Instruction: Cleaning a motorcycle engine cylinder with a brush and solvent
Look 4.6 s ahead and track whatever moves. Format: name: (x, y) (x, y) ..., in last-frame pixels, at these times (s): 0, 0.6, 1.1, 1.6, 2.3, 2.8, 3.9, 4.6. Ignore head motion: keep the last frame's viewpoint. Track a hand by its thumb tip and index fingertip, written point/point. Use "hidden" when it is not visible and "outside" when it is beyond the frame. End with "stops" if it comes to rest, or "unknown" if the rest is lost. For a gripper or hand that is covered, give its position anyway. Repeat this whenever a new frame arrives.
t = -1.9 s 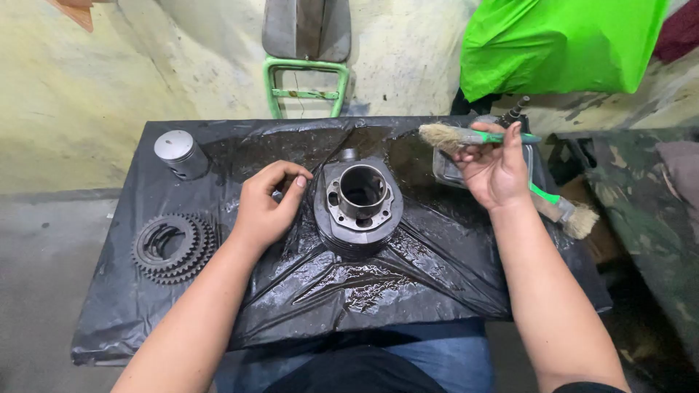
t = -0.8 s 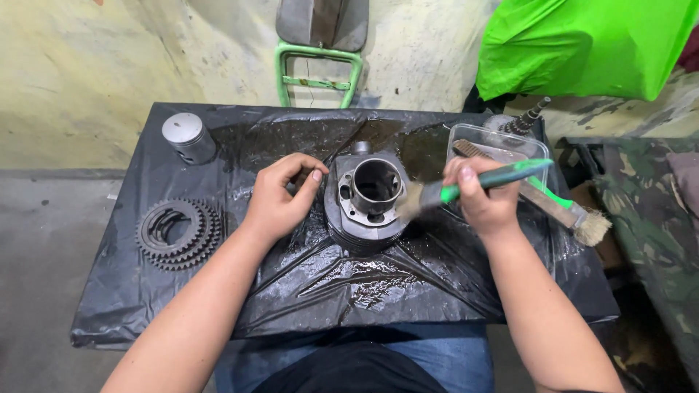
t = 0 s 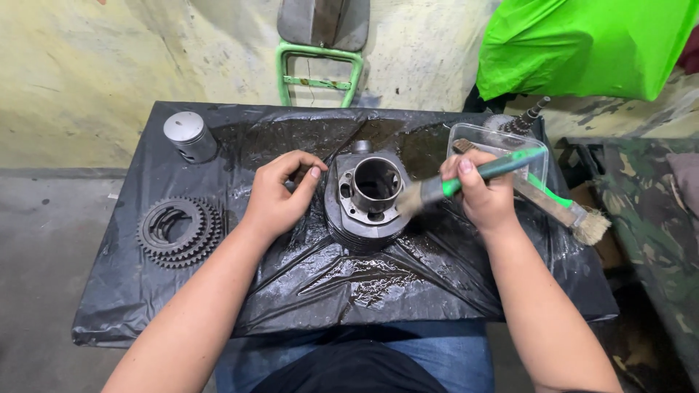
green-handled paintbrush: (463, 183) (463, 187) (459, 200) (456, 202) (459, 175) (447, 176) (462, 179) (463, 160)
right hand: (461, 160)/(451, 179) (459, 166)/(456, 187) (452, 180)/(446, 198) (447, 179)/(440, 201) (461, 155)/(447, 167) (441, 160)/(438, 169) (465, 155)/(444, 175) (476, 151)/(451, 153)

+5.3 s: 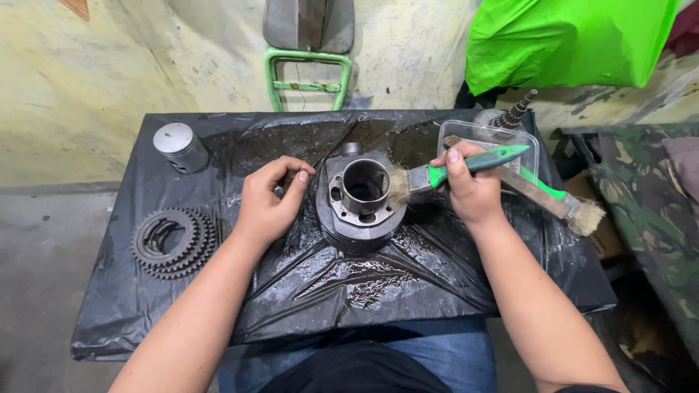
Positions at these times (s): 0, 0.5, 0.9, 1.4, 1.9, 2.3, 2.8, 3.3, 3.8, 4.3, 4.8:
green-handled paintbrush: (450, 171) (449, 186) (449, 189) (432, 206) (446, 198) (414, 237) (356, 213) (353, 222) (302, 199) (301, 186) (295, 156)
left hand: (303, 168)/(312, 170) (303, 170)/(311, 170) (304, 170)/(311, 172) (302, 170)/(309, 171) (304, 172)/(312, 172) (305, 171)/(312, 173) (289, 163)/(298, 163) (290, 162)/(300, 163) (269, 154)/(279, 151) stops
right hand: (453, 150)/(437, 167) (448, 164)/(437, 184) (446, 170)/(439, 187) (433, 185)/(430, 209) (446, 175)/(440, 199) (399, 223)/(399, 234) (327, 209)/(359, 221) (322, 222)/(343, 228) (284, 199)/(317, 198) (279, 181)/(309, 188) (284, 164)/(313, 161)

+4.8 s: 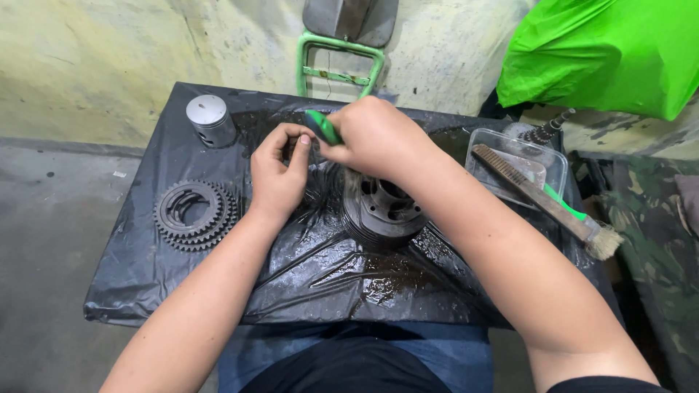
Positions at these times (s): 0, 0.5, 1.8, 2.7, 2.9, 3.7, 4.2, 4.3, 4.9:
green-handled paintbrush: (334, 142) (332, 140) (314, 167) (463, 210) (470, 173) (380, 129) (387, 133) (391, 126) (396, 126)
right hand: (322, 148)/(350, 150) (320, 150)/(344, 151) (305, 171)/(332, 171) (450, 192)/(456, 214) (467, 151)/(456, 172) (368, 108)/(369, 120) (374, 115)/(374, 129) (380, 111)/(382, 125) (394, 104)/(400, 120)

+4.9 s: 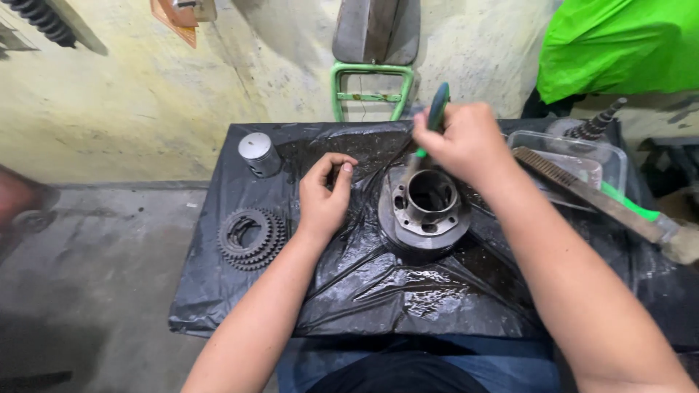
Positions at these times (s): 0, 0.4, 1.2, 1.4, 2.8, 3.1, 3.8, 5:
green-handled paintbrush: (425, 142) (431, 143) (444, 136) (451, 132) (468, 134) (486, 138) (485, 142) (466, 142)
right hand: (420, 122)/(429, 136) (421, 127)/(426, 138) (440, 113)/(454, 138) (444, 112)/(455, 140) (473, 109)/(475, 138) (479, 112)/(470, 127) (489, 114)/(476, 131) (464, 126)/(455, 136)

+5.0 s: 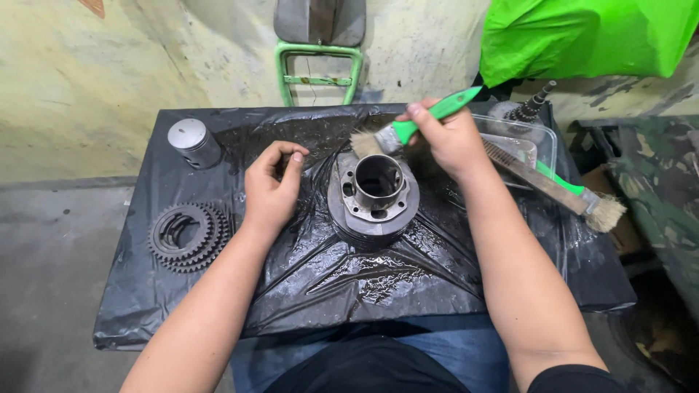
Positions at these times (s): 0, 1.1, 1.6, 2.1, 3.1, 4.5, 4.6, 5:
green-handled paintbrush: (413, 124) (433, 126) (431, 125) (431, 114) (430, 113) (346, 133) (339, 137) (325, 164)
left hand: (297, 153)/(307, 152) (298, 154)/(307, 151) (298, 154)/(308, 151) (299, 154)/(309, 152) (300, 156)/(311, 153) (284, 149)/(296, 147) (280, 148)/(292, 143) (285, 144)/(274, 145)
right hand: (410, 108)/(402, 119) (433, 96)/(422, 118) (434, 97)/(422, 114) (435, 92)/(425, 103) (435, 90)/(424, 104) (334, 127)/(350, 137) (324, 128)/(344, 137) (303, 162)/(328, 163)

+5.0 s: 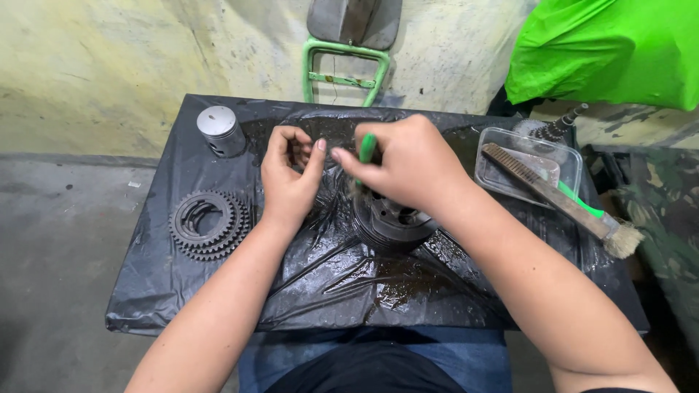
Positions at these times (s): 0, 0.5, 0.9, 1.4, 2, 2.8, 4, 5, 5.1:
green-handled paintbrush: (364, 164) (346, 165) (393, 210) (413, 209) (381, 190) (482, 176) (433, 118) (432, 106) (436, 111)
left hand: (319, 140)/(307, 140) (320, 138)/(329, 154) (309, 137)/(328, 150) (314, 141)/(330, 154) (316, 139)/(333, 154) (326, 148)/(336, 164) (326, 145)/(335, 163) (326, 142)/(340, 159) (326, 143)/(340, 160)
right hand: (342, 160)/(366, 164) (334, 162)/(338, 153) (362, 201)/(385, 214) (391, 196)/(404, 208) (362, 168)/(389, 185) (476, 154)/(474, 178) (424, 91)/(426, 118) (435, 78)/(426, 102) (440, 83)/(429, 107)

